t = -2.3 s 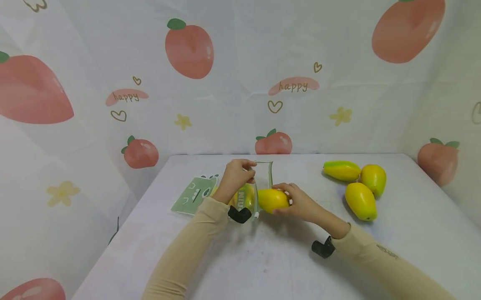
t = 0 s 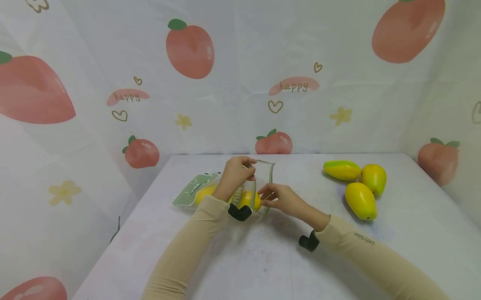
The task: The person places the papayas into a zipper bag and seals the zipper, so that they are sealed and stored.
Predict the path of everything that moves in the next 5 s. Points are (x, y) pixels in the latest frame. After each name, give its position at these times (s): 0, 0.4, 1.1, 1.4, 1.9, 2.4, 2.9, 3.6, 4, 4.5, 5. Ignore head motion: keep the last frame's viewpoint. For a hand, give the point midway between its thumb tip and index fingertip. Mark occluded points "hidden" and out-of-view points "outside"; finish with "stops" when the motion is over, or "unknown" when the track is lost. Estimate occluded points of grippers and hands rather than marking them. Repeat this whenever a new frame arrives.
yellow papaya: (361, 202) (361, 202) (361, 202) (361, 202) (361, 202) (361, 202) (361, 202) (360, 202) (358, 201) (356, 200) (347, 195)
right hand: (259, 201) (261, 206) (277, 194) (286, 186) (310, 176) (344, 171) (355, 183) (358, 191) (357, 194) (354, 192) (346, 187)

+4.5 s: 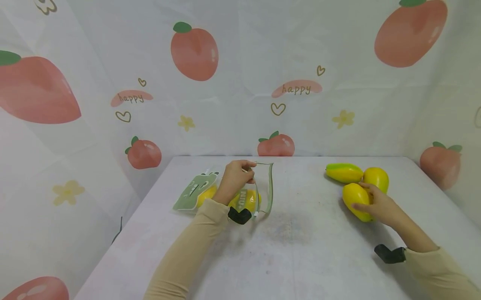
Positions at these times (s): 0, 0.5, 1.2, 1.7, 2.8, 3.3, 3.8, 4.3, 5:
yellow papaya: (244, 201) (244, 201) (244, 201) (244, 201) (244, 201) (244, 201) (244, 201) (244, 201) (228, 190)
yellow papaya: (358, 203) (350, 198) (338, 193) (328, 191) (302, 195) (286, 197) (275, 202) (270, 201) (262, 194)
right hand: (357, 195) (348, 190) (335, 186) (324, 184) (297, 189) (280, 192) (272, 199) (267, 199) (267, 196)

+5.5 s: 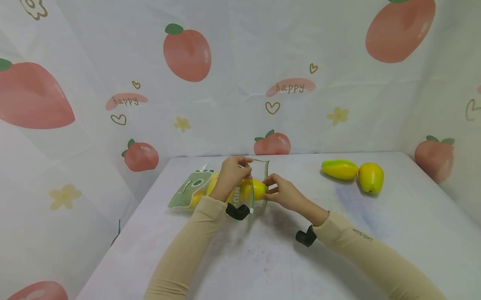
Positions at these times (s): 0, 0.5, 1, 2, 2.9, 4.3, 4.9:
yellow papaya: (252, 189) (247, 189) (241, 193) (243, 198) stops
right hand: (261, 191) (257, 190) (253, 191) (259, 194) (326, 162) (377, 165) (376, 173)

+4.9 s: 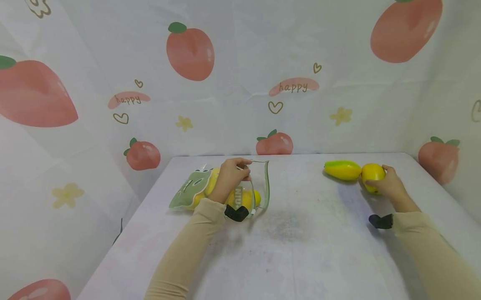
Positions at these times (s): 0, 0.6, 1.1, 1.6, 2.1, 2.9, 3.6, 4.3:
yellow papaya with green tip: (373, 178) (376, 179) (380, 176) (373, 171) (358, 168) (327, 171) (296, 181) (274, 188)
right hand: (380, 174) (385, 175) (387, 171) (378, 166) (362, 162) (328, 168) (295, 179) (274, 188)

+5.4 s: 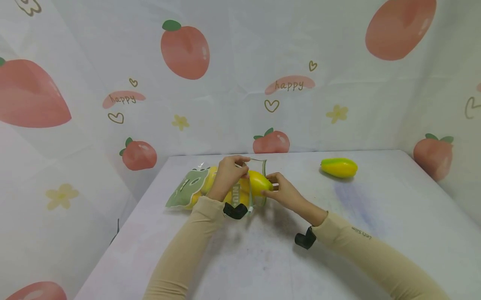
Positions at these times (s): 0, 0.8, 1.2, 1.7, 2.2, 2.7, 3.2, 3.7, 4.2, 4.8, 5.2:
right hand: (263, 185) (259, 182) (256, 184) (260, 182) (281, 167) (315, 148) (333, 144) (342, 150) (342, 165) (345, 168) (336, 171)

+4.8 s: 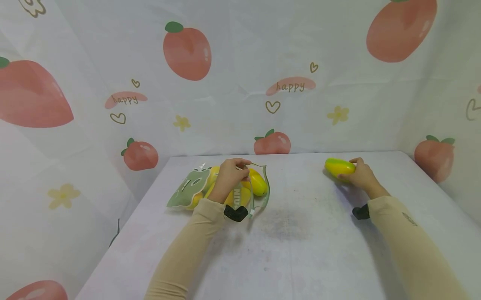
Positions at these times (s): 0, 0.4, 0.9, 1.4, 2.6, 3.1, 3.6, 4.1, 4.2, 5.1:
yellow papaya with green stripe: (340, 169) (332, 175) (324, 178) (313, 181) (290, 189) (281, 193) (275, 195) (267, 191) (264, 190) (251, 190)
right hand: (346, 169) (337, 172) (327, 176) (317, 180) (292, 187) (284, 193) (279, 194) (271, 191) (270, 190) (260, 192)

